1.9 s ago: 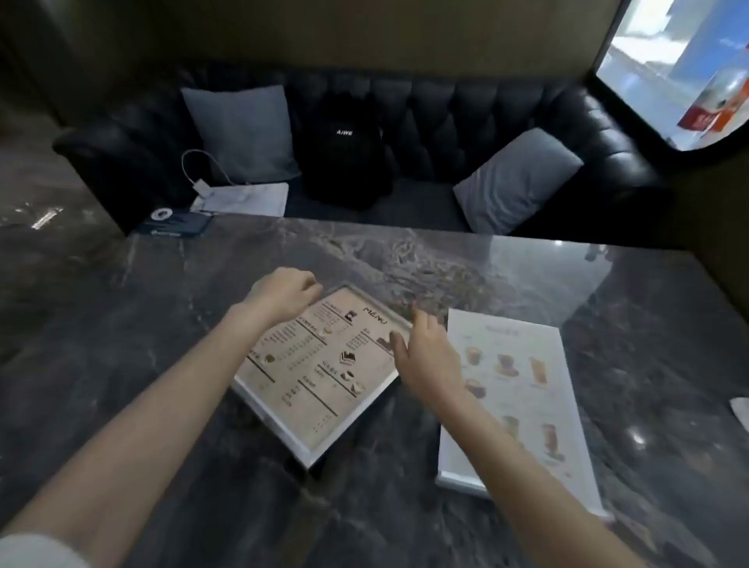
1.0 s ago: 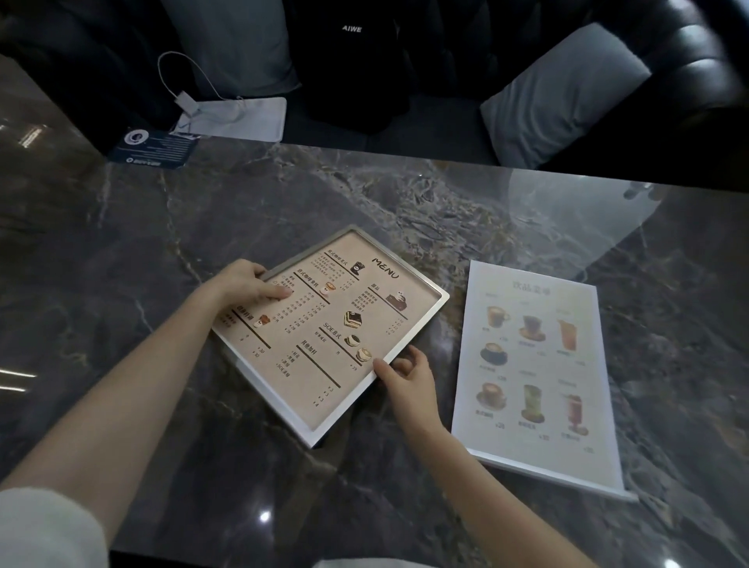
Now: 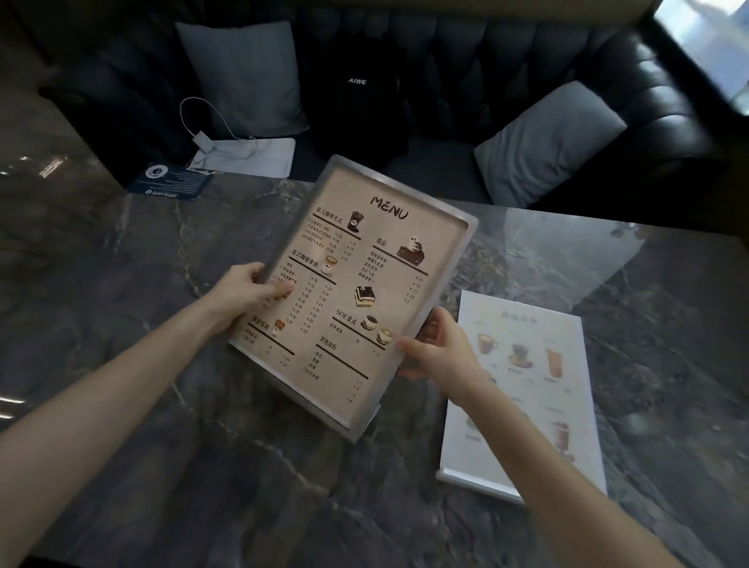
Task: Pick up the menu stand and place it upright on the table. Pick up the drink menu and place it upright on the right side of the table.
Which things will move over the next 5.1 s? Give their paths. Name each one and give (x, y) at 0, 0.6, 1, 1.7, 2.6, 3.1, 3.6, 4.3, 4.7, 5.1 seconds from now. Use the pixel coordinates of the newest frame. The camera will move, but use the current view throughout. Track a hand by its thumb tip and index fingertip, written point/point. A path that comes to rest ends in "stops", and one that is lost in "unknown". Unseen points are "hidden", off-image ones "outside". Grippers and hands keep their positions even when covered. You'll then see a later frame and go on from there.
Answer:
brown metal-framed menu stand: (349, 294) (347, 282) (328, 301) (326, 299) (302, 297) stops
white acrylic drink menu: (523, 392) (523, 392) (523, 392) (523, 392) (520, 397) (531, 385) (627, 363) outside outside outside
left hand: (297, 286)/(290, 283) (290, 291)/(291, 277) (278, 314)/(278, 299) (284, 319)/(269, 299) (482, 430)/(441, 398) (485, 428)/(456, 395) (538, 362)/(528, 352) outside outside outside
right hand: (391, 334)/(407, 313) (390, 343)/(400, 323) (382, 366)/(390, 355) (385, 368)/(391, 347) (571, 478)/(591, 461) (580, 475)/(608, 465) (639, 483)/(661, 457) outside outside outside

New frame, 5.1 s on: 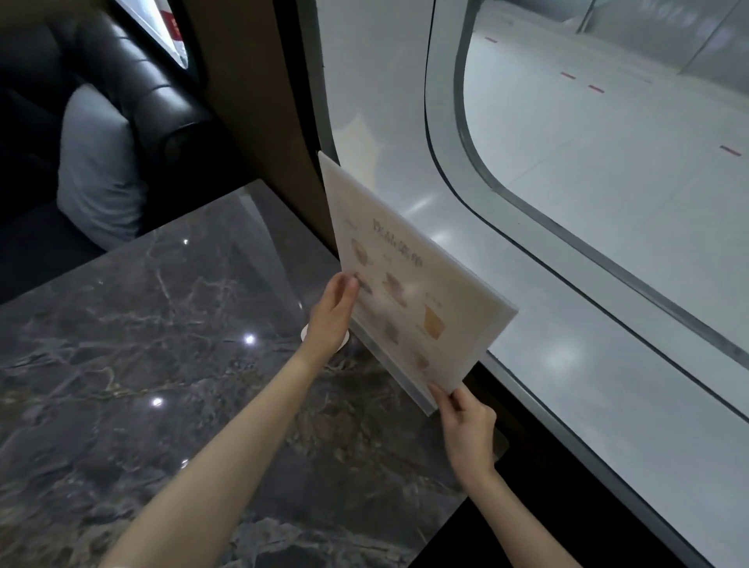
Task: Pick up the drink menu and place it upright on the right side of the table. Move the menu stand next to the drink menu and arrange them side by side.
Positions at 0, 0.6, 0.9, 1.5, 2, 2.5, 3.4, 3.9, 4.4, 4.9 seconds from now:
brown metal-framed menu stand: outside outside outside outside outside outside outside outside outside (140, 260)
white acrylic drink menu: (400, 293) (408, 285) (407, 283) (416, 291) stops
left hand: (356, 279)/(363, 275) (358, 273)/(353, 263) (339, 323)/(353, 330) (117, 467)/(126, 478) outside outside outside outside outside outside/(64, 277)
right hand: (434, 387)/(434, 388) (433, 379)/(432, 384) (438, 391)/(449, 383) (191, 483)/(209, 469) outside outside outside outside outside (215, 348)/(197, 326)

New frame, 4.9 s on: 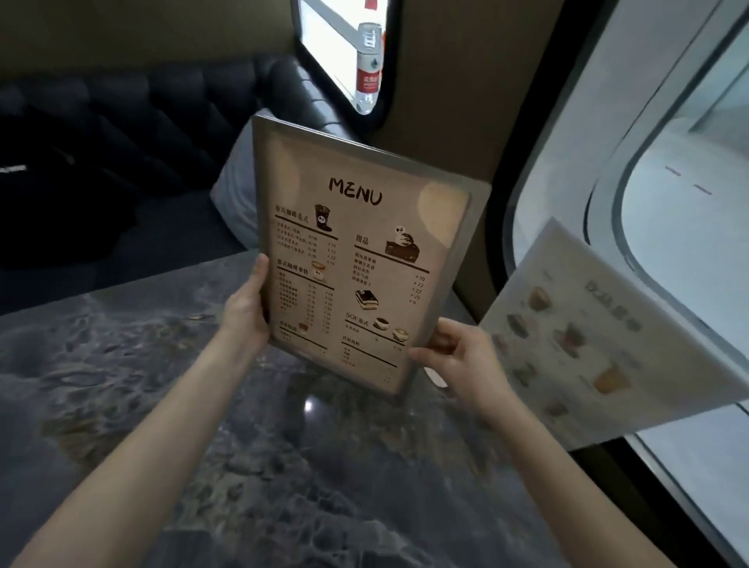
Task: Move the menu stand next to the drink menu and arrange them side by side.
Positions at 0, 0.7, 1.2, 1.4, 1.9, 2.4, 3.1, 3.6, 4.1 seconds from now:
brown metal-framed menu stand: (351, 265) (425, 237) (432, 239) (434, 241) (435, 241) (434, 245) (474, 242) (445, 242) (442, 242)
left hand: (270, 256)/(292, 264) (371, 211)/(384, 222) (390, 211)/(400, 221) (387, 215)/(406, 224) (391, 217)/(406, 227) (398, 254)/(388, 257) (430, 274)/(422, 276) (407, 311)/(414, 313) (420, 295)/(415, 305)
right hand: (407, 352)/(403, 331) (437, 316)/(438, 304) (436, 316)/(438, 306) (437, 319)/(439, 308) (441, 315)/(443, 305) (444, 316)/(447, 310) (516, 194)/(499, 190) (493, 196)/(489, 197) (486, 202)/(490, 213)

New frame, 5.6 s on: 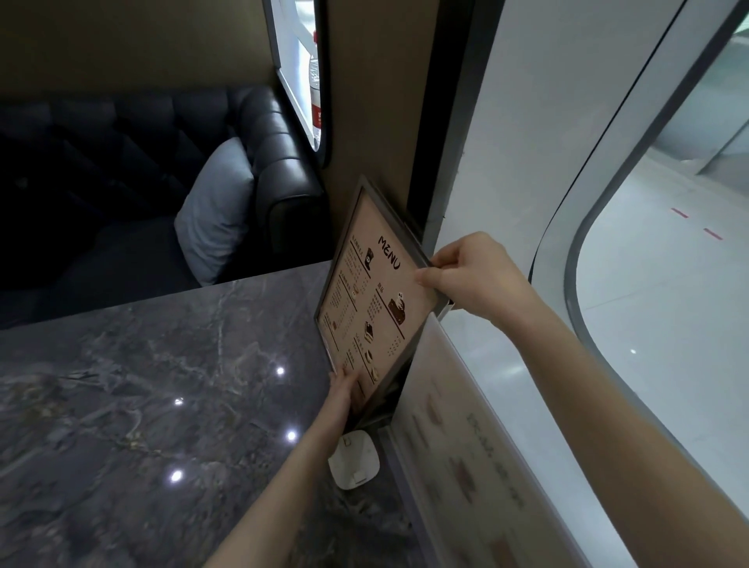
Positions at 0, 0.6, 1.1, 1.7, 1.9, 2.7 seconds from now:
brown metal-framed menu stand: (372, 306) (369, 328) stops
white acrylic drink menu: (466, 463) (466, 463) (469, 481) (454, 473) (457, 468) (467, 464)
left hand: (359, 364)/(352, 360) (401, 474)/(405, 452) (428, 561)/(413, 481) (394, 548)/(381, 486) (394, 546)/(384, 485) (397, 541)/(387, 484)
right hand: (412, 264)/(419, 280) (449, 317)/(444, 328) (471, 380)/(482, 391) (477, 370)/(492, 383) (483, 365)/(498, 381) (483, 352)/(477, 365)

